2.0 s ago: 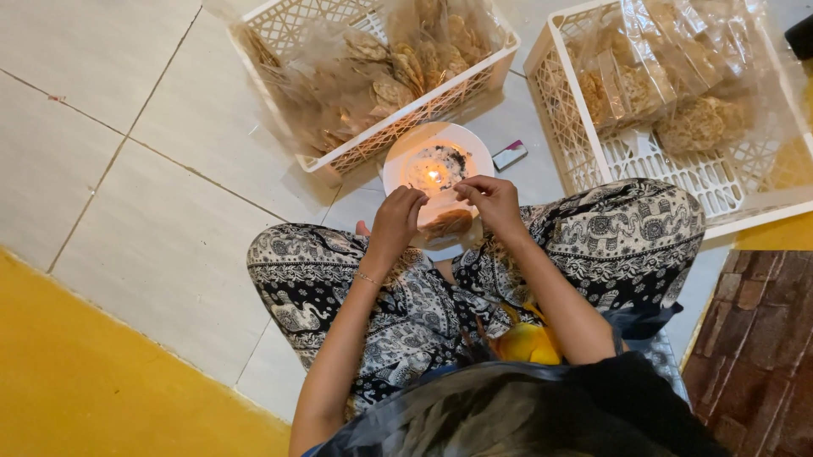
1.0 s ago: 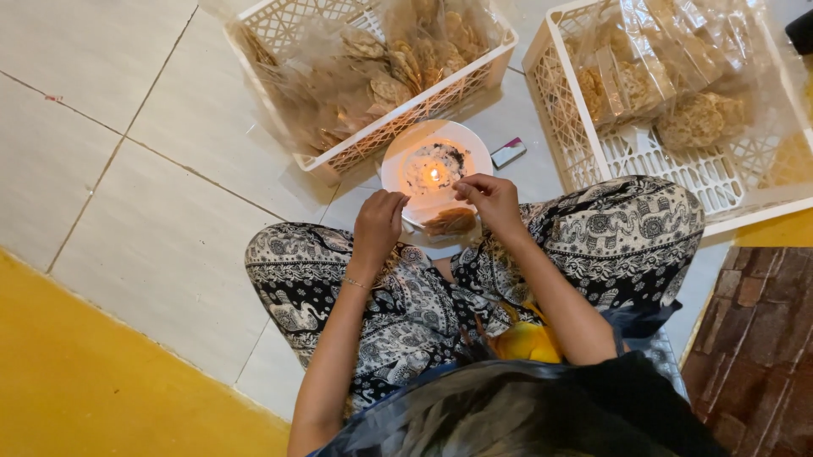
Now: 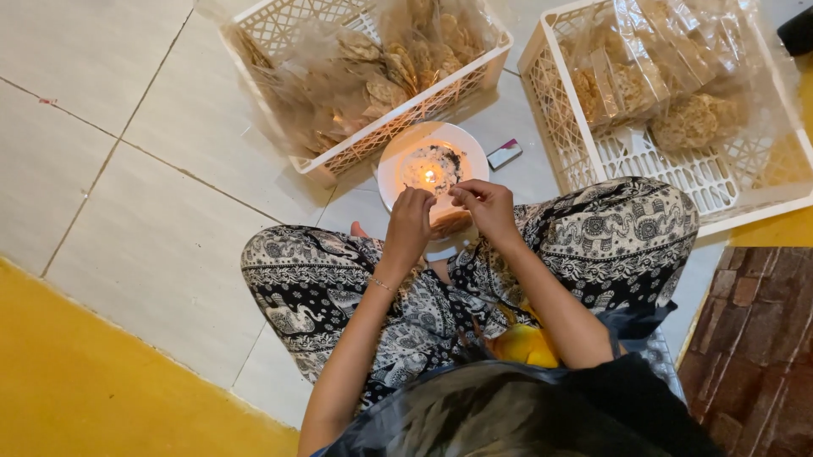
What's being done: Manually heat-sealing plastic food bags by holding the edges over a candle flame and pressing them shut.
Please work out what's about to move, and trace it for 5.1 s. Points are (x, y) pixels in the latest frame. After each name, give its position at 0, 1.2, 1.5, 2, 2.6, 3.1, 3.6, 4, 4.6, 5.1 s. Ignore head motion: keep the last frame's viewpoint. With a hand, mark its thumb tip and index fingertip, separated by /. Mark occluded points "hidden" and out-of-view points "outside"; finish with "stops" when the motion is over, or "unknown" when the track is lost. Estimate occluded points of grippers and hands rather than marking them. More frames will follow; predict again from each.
left hand: (433, 196)/(433, 202) (395, 194)/(401, 197) (446, 194)/(443, 194) (445, 196)/(446, 203) (445, 198)/(447, 210) (434, 203)/(436, 215) (443, 204)/(444, 205) (441, 199)/(444, 205) stops
right hand: (455, 191)/(450, 190) (468, 186)/(462, 187) (457, 194)/(451, 192) (454, 194)/(450, 190) (458, 196)/(452, 194) (447, 210)/(443, 200) (452, 206)/(448, 203) (459, 190)/(454, 181) stops

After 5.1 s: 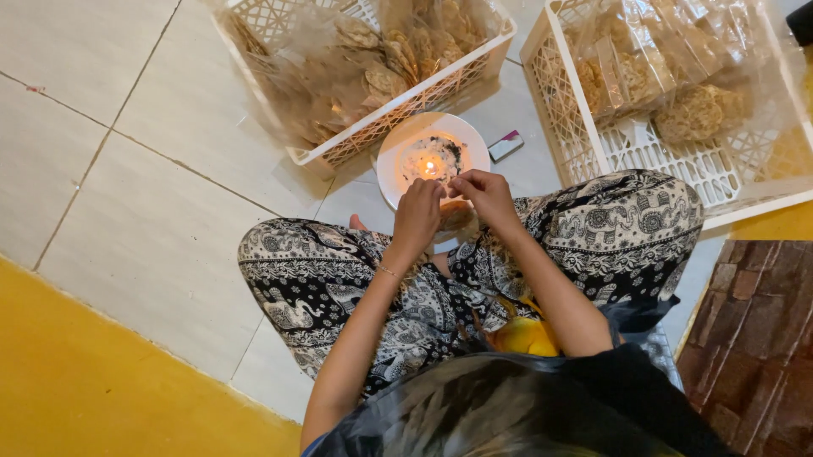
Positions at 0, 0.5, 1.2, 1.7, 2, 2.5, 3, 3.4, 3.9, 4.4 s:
left hand: (440, 186)/(441, 196) (438, 186)/(441, 196) (435, 194)/(436, 201) (424, 195)/(426, 201) (421, 195)/(421, 202) (406, 189)/(405, 198) (438, 192)/(435, 199) (440, 194)/(437, 202) (440, 200)/(439, 203) (431, 202)/(432, 206)

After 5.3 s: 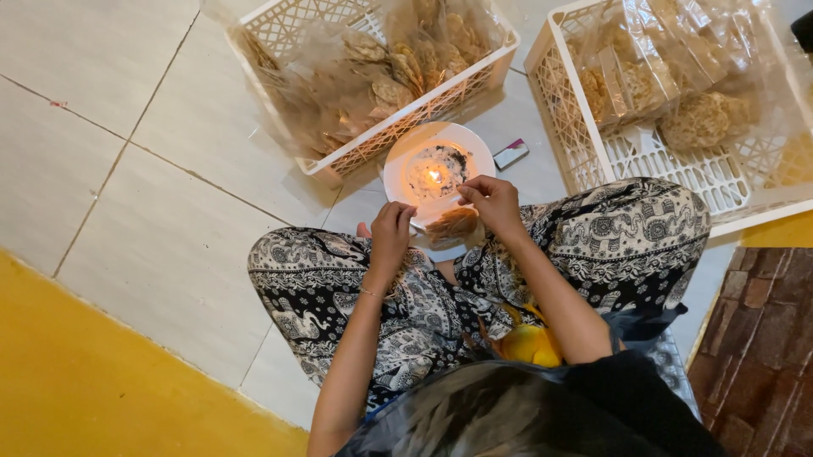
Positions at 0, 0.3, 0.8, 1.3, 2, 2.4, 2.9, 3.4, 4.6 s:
left hand: (411, 205)/(413, 214) (408, 205)/(412, 216) (442, 207)/(439, 207) (435, 207)/(436, 216) (435, 215)/(437, 218) (424, 213)/(425, 219) (413, 207)/(416, 210) stops
right hand: (462, 192)/(457, 190) (460, 193)/(456, 191) (446, 203)/(442, 203) (452, 194)/(444, 194) (454, 201)/(455, 200) (458, 196)/(456, 194) (455, 197)/(456, 191) (456, 190)/(458, 187) (463, 191)/(458, 194)

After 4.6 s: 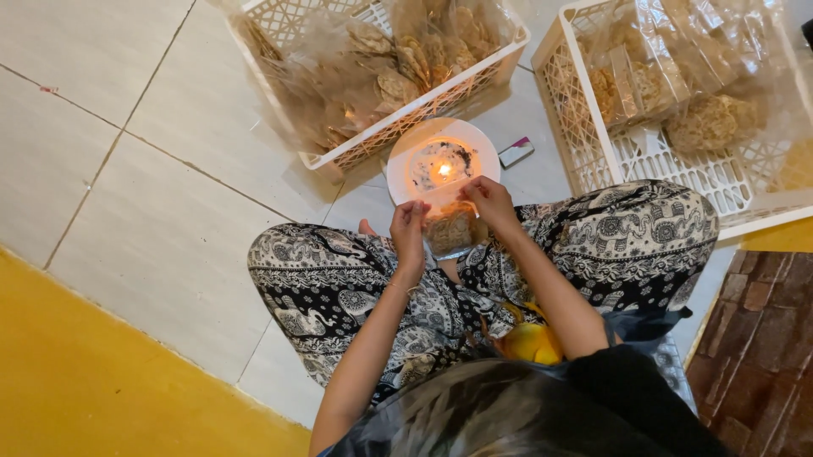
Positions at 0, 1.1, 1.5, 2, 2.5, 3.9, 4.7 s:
clear plastic bag of round crackers: (450, 228) (453, 245) (446, 239) stops
left hand: (417, 200)/(420, 201) (413, 211)/(418, 215) (401, 211)/(408, 215) (400, 211)/(407, 215) (400, 208)/(408, 212) stops
right hand: (464, 186)/(460, 189) (461, 196)/(456, 201) (451, 194)/(446, 198) (446, 193)/(444, 198) (446, 190)/(446, 196) stops

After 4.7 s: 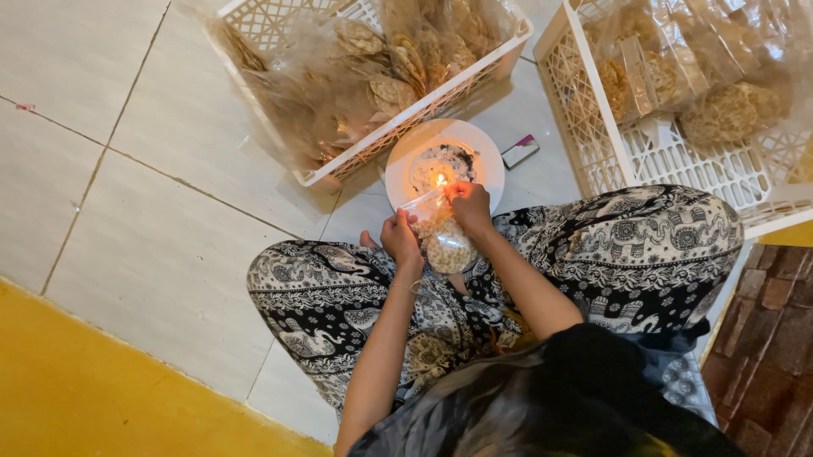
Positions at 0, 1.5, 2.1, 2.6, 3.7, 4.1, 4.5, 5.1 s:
right hand: (445, 191)/(444, 197) (444, 196)/(442, 199) (460, 187)/(453, 189) (454, 185)/(455, 184) (453, 189)/(444, 194) (448, 184)/(441, 192) (460, 185)/(452, 192) (456, 194)/(446, 198)

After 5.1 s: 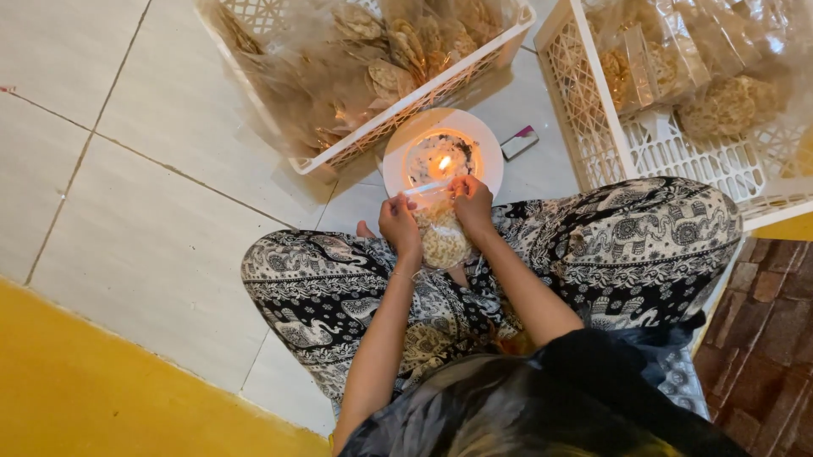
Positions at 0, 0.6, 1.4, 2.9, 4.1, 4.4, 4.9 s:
clear plastic bag of round crackers: (440, 231) (439, 228) (442, 226) (441, 226) (454, 233) stops
left hand: (398, 195)/(406, 198) (397, 192)/(405, 197) (400, 189)/(408, 194) (404, 188)/(409, 191) (410, 193)/(419, 194) stops
right hand: (459, 185)/(448, 189) (457, 183)/(450, 189) (461, 180)/(452, 187) (462, 179)/(453, 187) (467, 176)/(464, 177) (470, 175)/(468, 179) (460, 179)/(459, 175)

